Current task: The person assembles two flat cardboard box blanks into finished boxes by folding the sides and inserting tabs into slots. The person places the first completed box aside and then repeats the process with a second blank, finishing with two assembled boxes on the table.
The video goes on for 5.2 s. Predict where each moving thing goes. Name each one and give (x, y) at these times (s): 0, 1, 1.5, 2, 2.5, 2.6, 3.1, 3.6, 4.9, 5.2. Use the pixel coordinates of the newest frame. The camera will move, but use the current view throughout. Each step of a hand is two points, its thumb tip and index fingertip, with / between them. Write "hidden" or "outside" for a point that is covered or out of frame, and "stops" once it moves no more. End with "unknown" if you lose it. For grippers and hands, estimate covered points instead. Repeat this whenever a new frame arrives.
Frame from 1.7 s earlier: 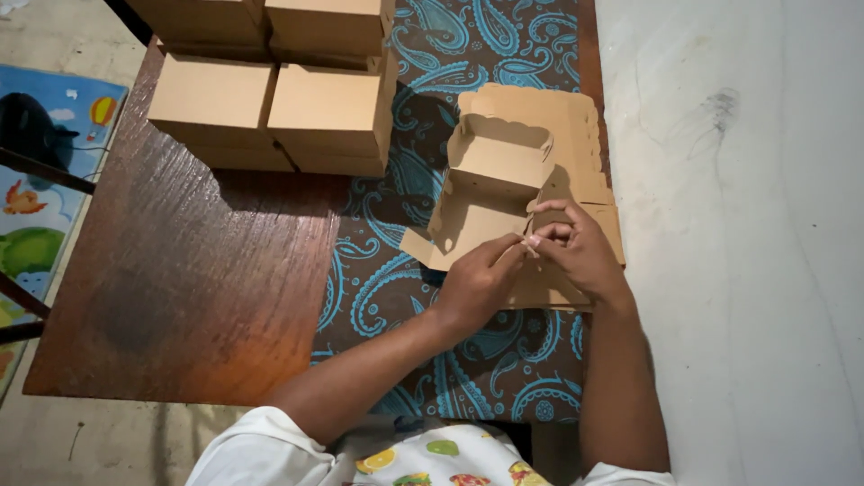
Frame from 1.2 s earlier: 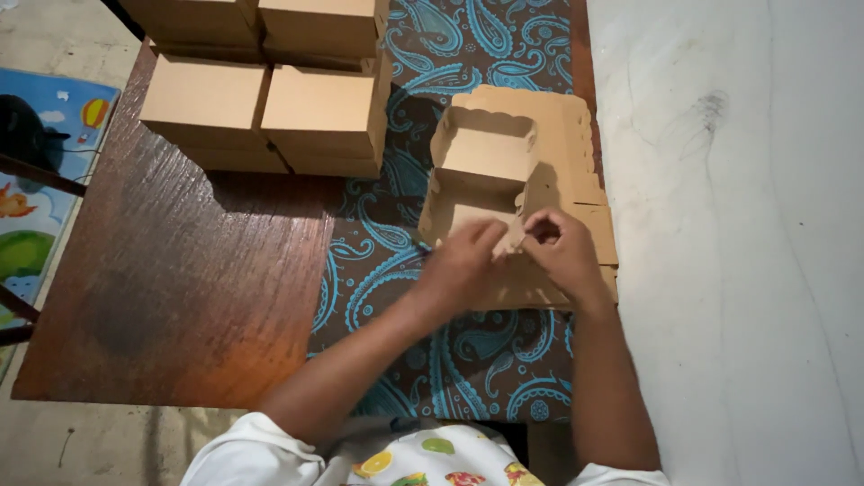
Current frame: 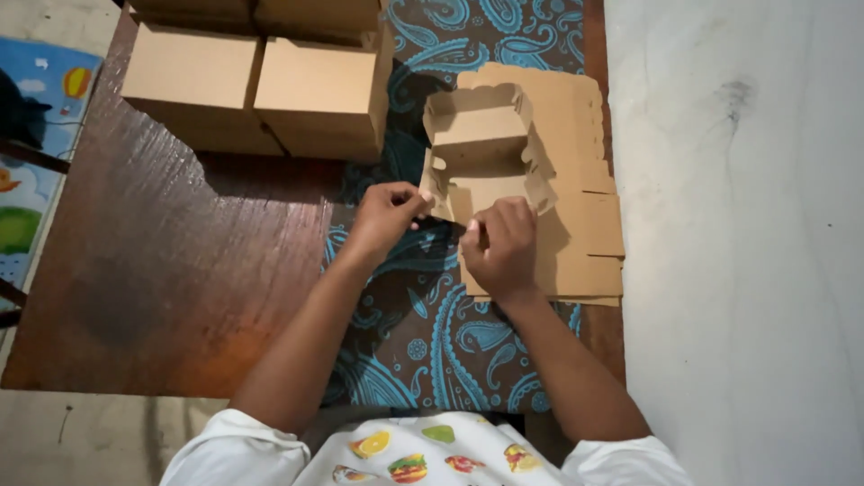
brown cardboard box with scalloped lid: (482, 155) (494, 155) (492, 153) (496, 154) (493, 152) (492, 151) (502, 169) (480, 184) stops
left hand: (426, 202)/(430, 203) (448, 202)/(450, 209) (441, 203)/(444, 202) (448, 204)/(448, 203) (449, 207)/(451, 206) (451, 206)/(452, 206) (447, 209)/(442, 205) (436, 238)/(428, 235) (430, 180)/(436, 148) (445, 229)/(433, 153)
right hand: (475, 223)/(478, 231) (451, 215)/(457, 208) (461, 216)/(464, 207) (462, 219)/(459, 206) (460, 219)/(454, 203) (463, 220)/(453, 206) (460, 227)/(448, 199) (528, 174)/(557, 156) (543, 204)/(537, 175) (539, 217)/(524, 198)

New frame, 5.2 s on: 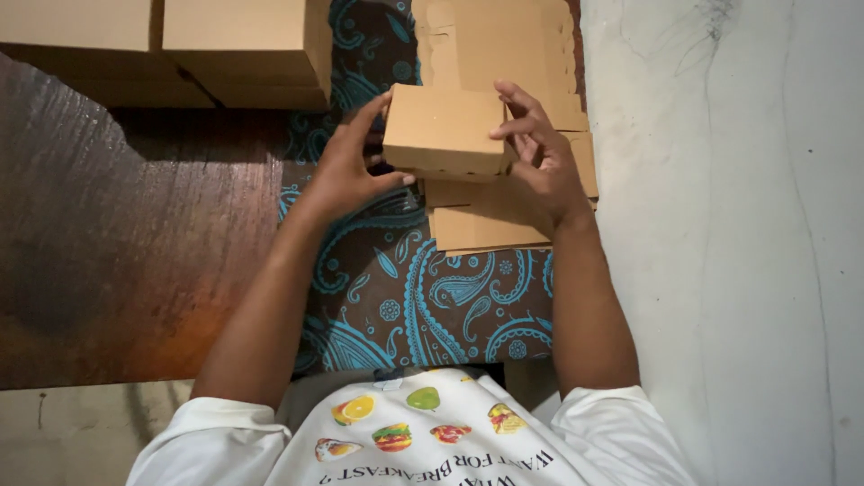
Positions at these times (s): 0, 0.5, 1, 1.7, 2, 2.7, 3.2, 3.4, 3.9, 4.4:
brown cardboard box with scalloped lid: (447, 132) (447, 139) (438, 127) (436, 121) (437, 124) (434, 107) (449, 101) (444, 91) (37, 7) outside
left hand: (410, 181)/(391, 94) (413, 179)/(413, 119) (404, 173)/(405, 107) (402, 172)/(399, 102) (402, 170)/(403, 102) (417, 162)/(399, 92) (429, 147)/(466, 128) (422, 134)/(443, 124) (30, 19)/outside (116, 54)/outside
right hand: (512, 161)/(494, 141) (506, 191)/(493, 156) (505, 162)/(485, 136) (487, 168)/(480, 128) (481, 168)/(483, 132) (491, 145)/(488, 112) (506, 127)/(508, 104) (506, 138)/(520, 87) (540, 118)/(554, 78) (491, 172)/(513, 105)

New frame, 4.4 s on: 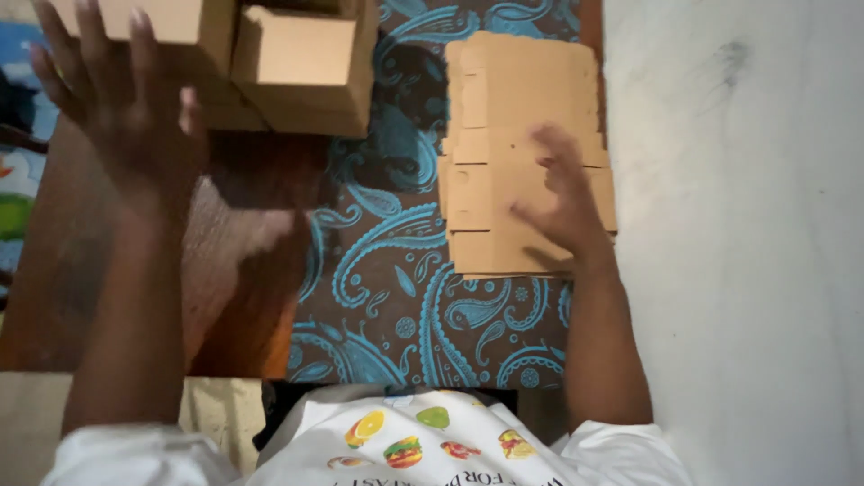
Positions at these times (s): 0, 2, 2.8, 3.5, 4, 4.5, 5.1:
brown cardboard box blank with scalloped edges: (524, 155) (561, 211) (445, 222) (451, 219) (451, 221) (448, 214) (447, 209)
left hand: (190, 86)/(140, 19) (398, 180)/(421, 188) (405, 187)/(381, 146) (428, 126)/(420, 126) (421, 137)/(419, 117) (432, 140)/(419, 97) (388, 179)/(374, 155)
right hand: (508, 199)/(530, 138) (574, 11)/outside (508, 144)/(526, 101) (527, 139)/(545, 112) (536, 131)/(547, 117) stops

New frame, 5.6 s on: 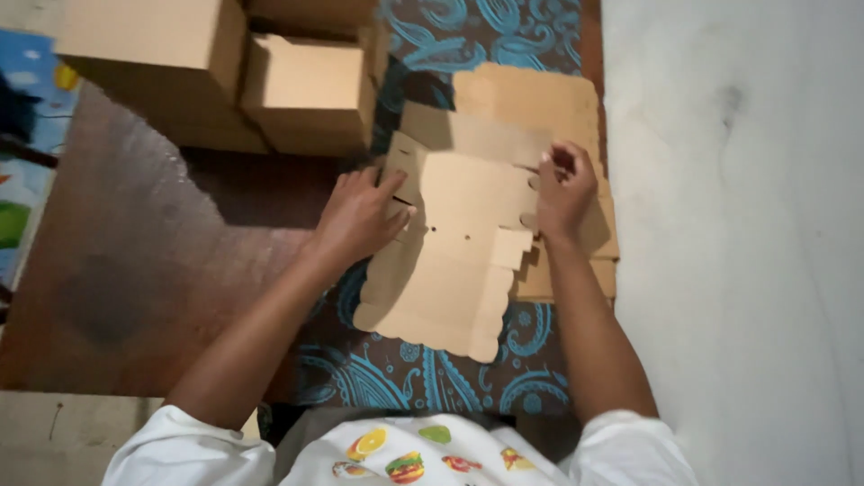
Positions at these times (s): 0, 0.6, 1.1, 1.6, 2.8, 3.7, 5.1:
brown cardboard box blank with scalloped edges: (451, 234) (464, 250) (474, 238) (514, 190) (503, 272) (462, 252) (464, 265)
left hand: (403, 216)/(402, 178) (429, 156)/(405, 136) (421, 133)/(413, 142) (404, 282)/(430, 277) (458, 214)/(460, 177) (414, 230)/(415, 207) (525, 210)/(532, 170)
right hand: (545, 159)/(556, 145) (568, 161)/(569, 146) (605, 152)/(581, 136) (635, 137)/(584, 118) (631, 152)/(580, 132) (540, 164)/(553, 139) (536, 167)/(535, 161)

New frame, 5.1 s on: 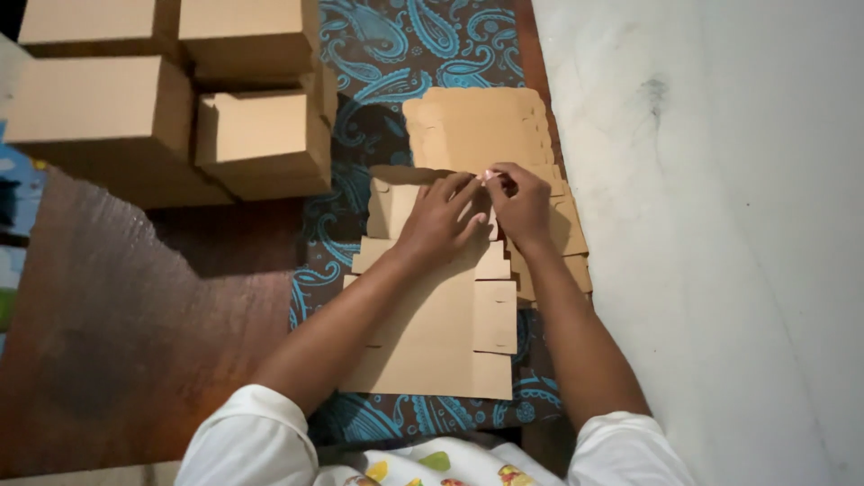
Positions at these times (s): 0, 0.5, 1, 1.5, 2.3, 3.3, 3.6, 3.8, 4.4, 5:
left hand: (484, 218)/(483, 180) (480, 213)/(478, 182) (475, 210)/(475, 186) (479, 212)/(478, 184) (479, 214)/(479, 188) (386, 182)/(389, 155) (386, 189)/(382, 167) (388, 176)/(386, 165) (401, 178)/(394, 171) (386, 188)/(383, 166)
right hand: (488, 176)/(487, 170) (479, 187)/(484, 163) (477, 187)/(483, 165) (480, 182)/(487, 168) (481, 186)/(486, 164) (493, 186)/(489, 168) (465, 195)/(455, 168) (398, 230)/(390, 203) (398, 241)/(401, 224) (397, 227)/(395, 179)

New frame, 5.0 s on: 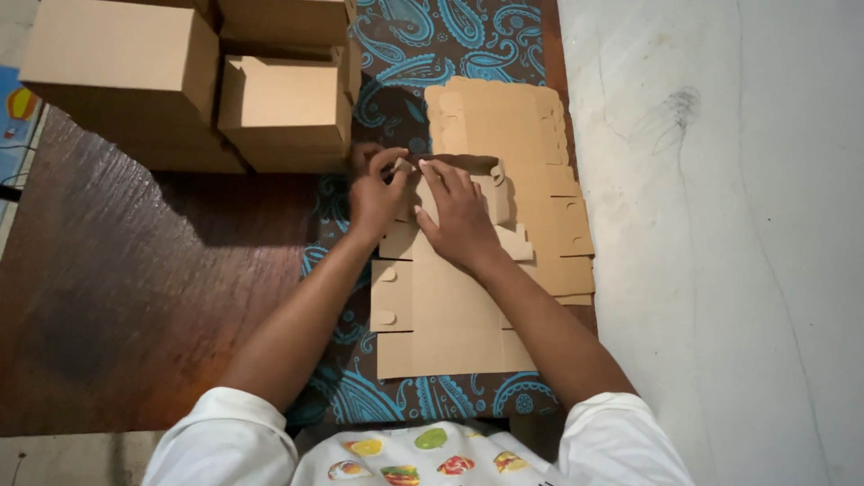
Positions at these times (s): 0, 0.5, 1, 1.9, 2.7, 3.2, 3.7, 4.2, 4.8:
brown cardboard box blank with scalloped edges: (452, 263) (455, 267) (455, 269) (453, 271) (454, 270) (450, 272) (452, 209) (452, 201) (449, 214)
left hand: (408, 172)/(407, 149) (406, 170)/(400, 155) (411, 169)/(412, 160) (403, 166)/(395, 155) (399, 168)/(399, 158) (408, 172)/(401, 163) (424, 138)/(432, 114) (477, 266)/(474, 218) (480, 252)/(502, 203)
right hand: (417, 211)/(421, 163) (421, 218)/(413, 170) (420, 216)/(416, 170) (415, 219)/(412, 167) (414, 219)/(418, 164) (408, 220)/(406, 191) (534, 160)/(536, 137) (504, 195)/(507, 179) (483, 246)/(507, 219)

